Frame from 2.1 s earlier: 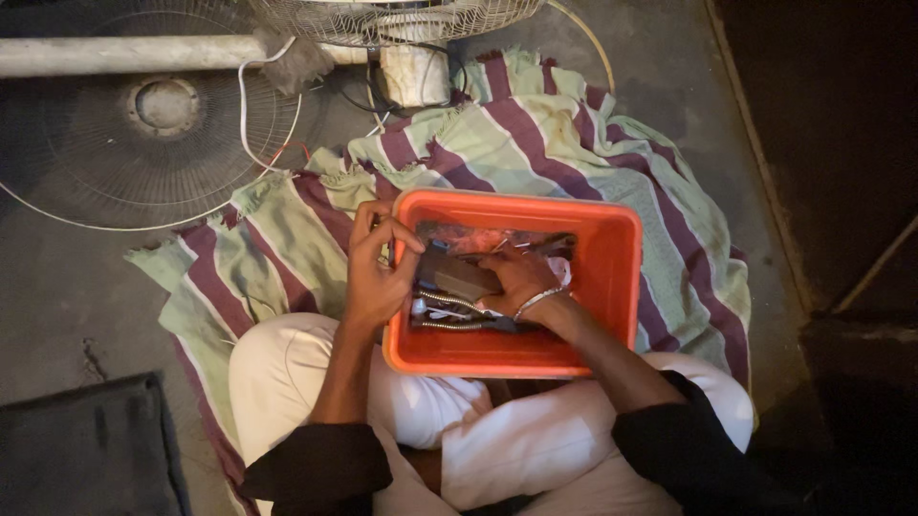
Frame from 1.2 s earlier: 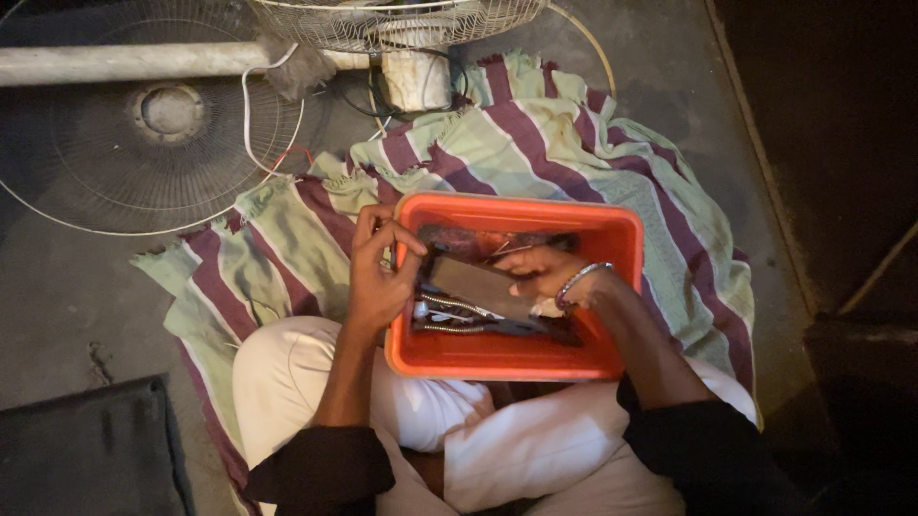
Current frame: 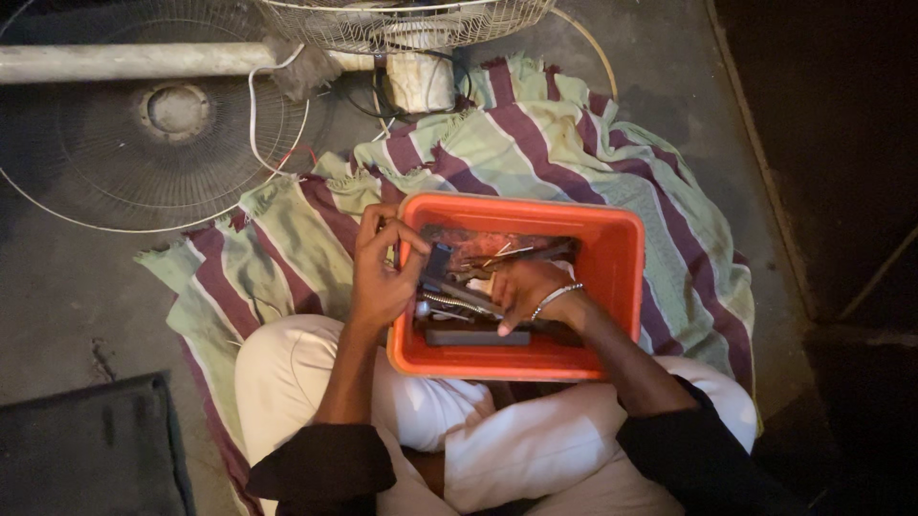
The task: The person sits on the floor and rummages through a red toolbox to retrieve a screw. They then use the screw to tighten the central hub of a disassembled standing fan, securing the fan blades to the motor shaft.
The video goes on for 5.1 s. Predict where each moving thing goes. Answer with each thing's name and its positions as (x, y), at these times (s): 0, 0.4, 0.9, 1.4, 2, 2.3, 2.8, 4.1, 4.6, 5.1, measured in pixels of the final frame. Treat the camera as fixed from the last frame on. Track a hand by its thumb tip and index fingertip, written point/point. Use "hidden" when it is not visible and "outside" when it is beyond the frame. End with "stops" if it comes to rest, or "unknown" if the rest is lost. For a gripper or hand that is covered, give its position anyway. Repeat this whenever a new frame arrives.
left hand: (419, 249)/(419, 245) (417, 248)/(419, 246) (416, 249)/(419, 244) (421, 248)/(421, 247) (424, 247)/(424, 213) (519, 272)/(513, 209) (544, 262)/(533, 200) (512, 249)/(520, 228) (493, 252)/(501, 224) (500, 271)/(519, 241)
right hand: (509, 336)/(503, 304) (513, 274)/(501, 258) (503, 290)/(486, 276) (498, 293)/(480, 275) (489, 275)/(485, 253) (627, 225)/(566, 191) (615, 239)/(594, 195) (559, 272)/(555, 253) (548, 297)/(536, 246) (539, 283)/(529, 268)

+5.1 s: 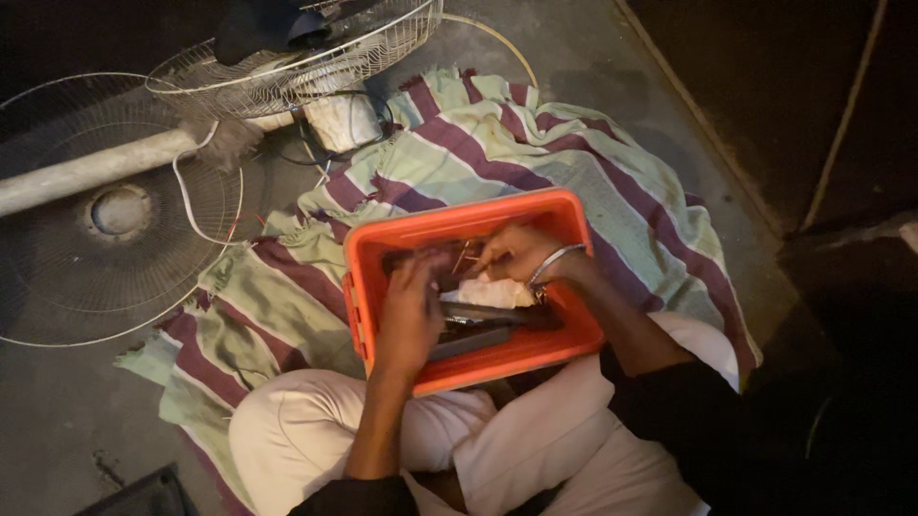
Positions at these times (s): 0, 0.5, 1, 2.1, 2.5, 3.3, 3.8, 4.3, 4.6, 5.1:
crumpled white bag: (492, 292) (489, 286) (484, 294) (433, 268) (433, 270) (460, 268) (472, 252) (493, 263) (513, 260) (512, 265)
metal wrench: hidden (467, 357) (480, 350) (497, 317) (497, 317) (497, 317) (497, 317) (497, 317) hidden hidden
left hand: (433, 287)/(442, 254) (445, 332)/(452, 311) (436, 323)/(451, 276) (425, 279)/(420, 257) (413, 284)/(410, 255) (426, 286)/(440, 239) (442, 284)/(465, 234) (469, 276)/(489, 241) (481, 272)/(483, 243) (484, 340)/(513, 293)
right hand: (482, 286)/(471, 274) (514, 288)/(497, 256) (525, 299)/(529, 279) (509, 286)/(490, 267) (506, 282)/(491, 272) (500, 306)/(487, 283) (480, 292)/(472, 280) (506, 251)/(494, 235) (544, 238)/(524, 226) (528, 262)/(510, 245)

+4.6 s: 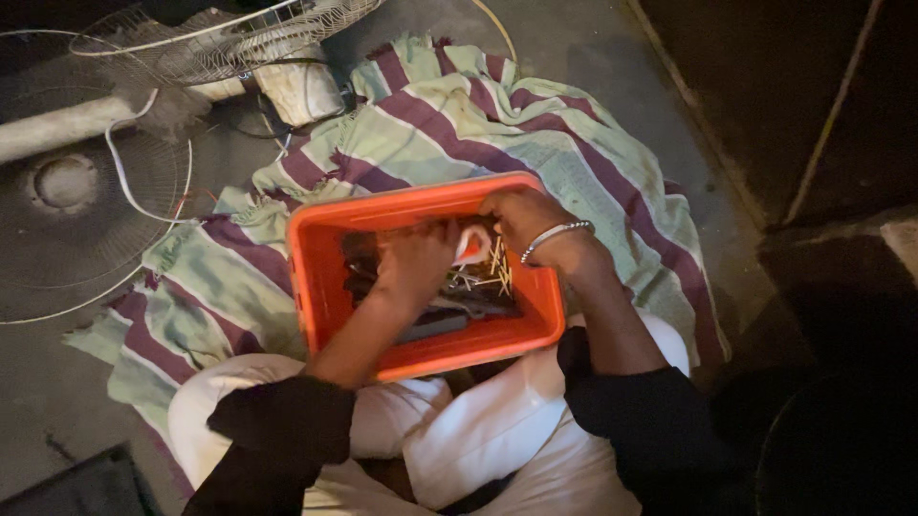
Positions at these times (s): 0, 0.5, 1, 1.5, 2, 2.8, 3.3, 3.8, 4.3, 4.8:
hammer: (466, 301) (466, 301) (456, 295) (451, 298) (445, 267) (440, 250) (437, 240) stops
crumpled white bag: (472, 245) (470, 250) (465, 250) (411, 249) (455, 230) (462, 219) (445, 220) stops
left hand: (439, 256)/(443, 225) (437, 327)/(471, 280) (436, 302)/(457, 267) (442, 312)/(458, 279) (438, 277)/(443, 245) (434, 258)/(445, 248) (426, 271)/(433, 278) (442, 265)/(421, 258) (432, 252)/(430, 252) (434, 254)/(441, 240)
right hand: (500, 224)/(480, 210) (485, 248)/(467, 230) (492, 252)/(475, 234) (485, 245)/(470, 235) (478, 267)/(470, 223) (464, 270)/(456, 242) (481, 242)/(455, 217) (485, 240)/(460, 213) (482, 235)/(464, 217) (481, 232)/(462, 214)

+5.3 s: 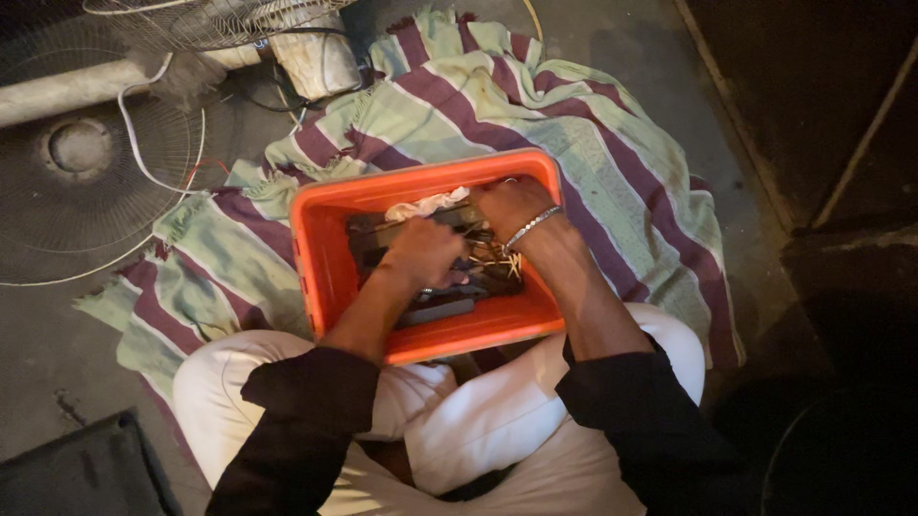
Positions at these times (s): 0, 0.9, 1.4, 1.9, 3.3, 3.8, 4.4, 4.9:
gray rectangular sharpening stone: (435, 310) (435, 310) (435, 310) hidden hidden (419, 284) (427, 298) (419, 302)
left hand: (459, 286)/(452, 264) (445, 257)/(427, 238) (466, 315)/(455, 289) (456, 300)/(467, 277) (432, 282)/(420, 257) (403, 278)/(399, 276) (402, 234)/(405, 231) (397, 229)/(407, 220)
right hand: (496, 210)/(482, 196) (496, 216)/(478, 192) (501, 216)/(482, 193) (499, 233)/(478, 191) (499, 256)/(506, 235) (451, 307)/(440, 265) (461, 304)/(468, 286) (415, 292)/(421, 291)

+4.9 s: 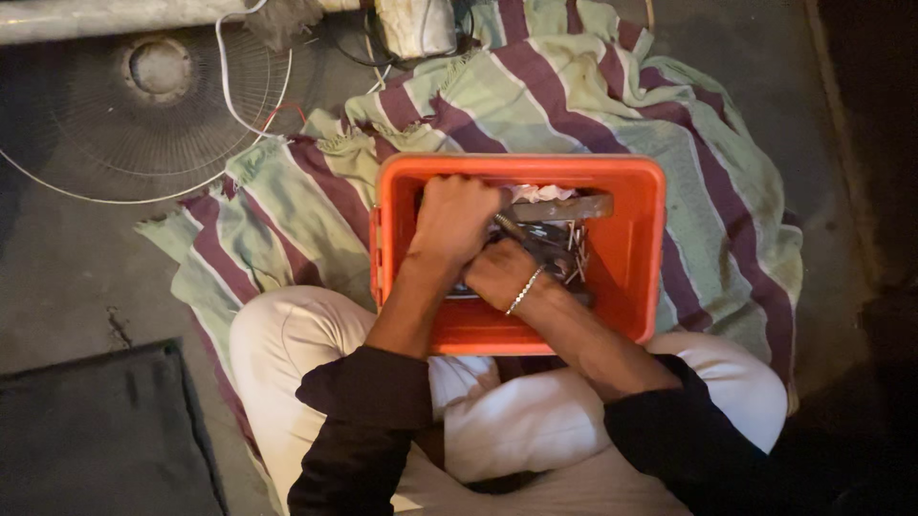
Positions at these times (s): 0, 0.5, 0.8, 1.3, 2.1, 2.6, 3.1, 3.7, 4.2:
hammer: (526, 211) (527, 209) (527, 211) (515, 214) (506, 216) (528, 210) stops
left hand: (483, 213)/(493, 205) (485, 211)/(494, 203) (487, 205)/(493, 200) (465, 258)/(462, 243) (465, 248)/(469, 237) (474, 208)/(473, 207) (468, 207)/(466, 207) stops
right hand: (479, 277)/(483, 277) (456, 267)/(450, 255) (496, 284)/(495, 277) (529, 243)/(541, 225) (530, 241)/(517, 228) (498, 284)/(486, 265) (490, 281)/(492, 282) (493, 277)/(495, 279) (497, 269)/(500, 269)

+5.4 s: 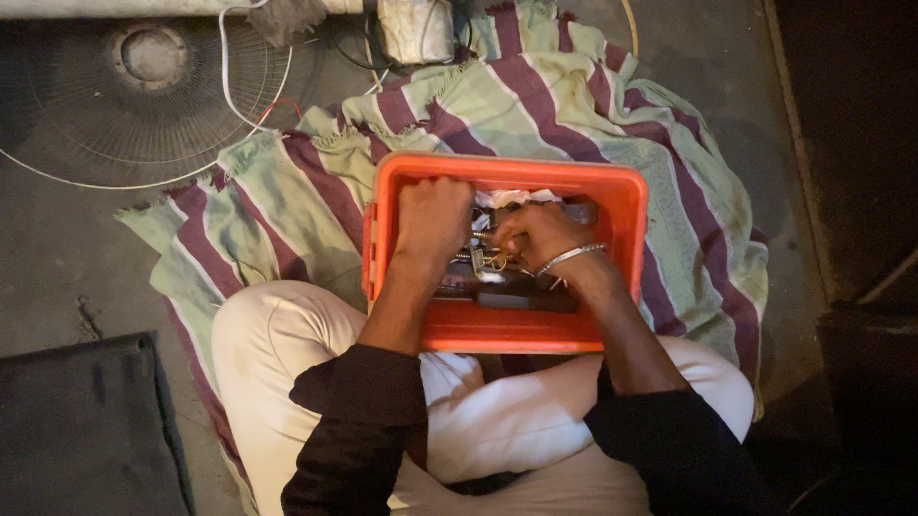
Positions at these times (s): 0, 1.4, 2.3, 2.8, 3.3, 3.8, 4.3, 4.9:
left hand: (453, 208)/(452, 206) (462, 210)/(456, 212) (466, 207)/(459, 207) (464, 221)/(462, 215) (469, 223)/(469, 215) (468, 223)/(470, 217) (467, 224)/(470, 216) (465, 227)/(462, 223)
right hand: (513, 246)/(496, 242) (467, 276)/(459, 275) (447, 285)/(437, 282) (446, 282)/(443, 278) (453, 281)/(447, 279) (427, 287)/(412, 277) (437, 280)/(429, 274) (527, 260)/(516, 259)

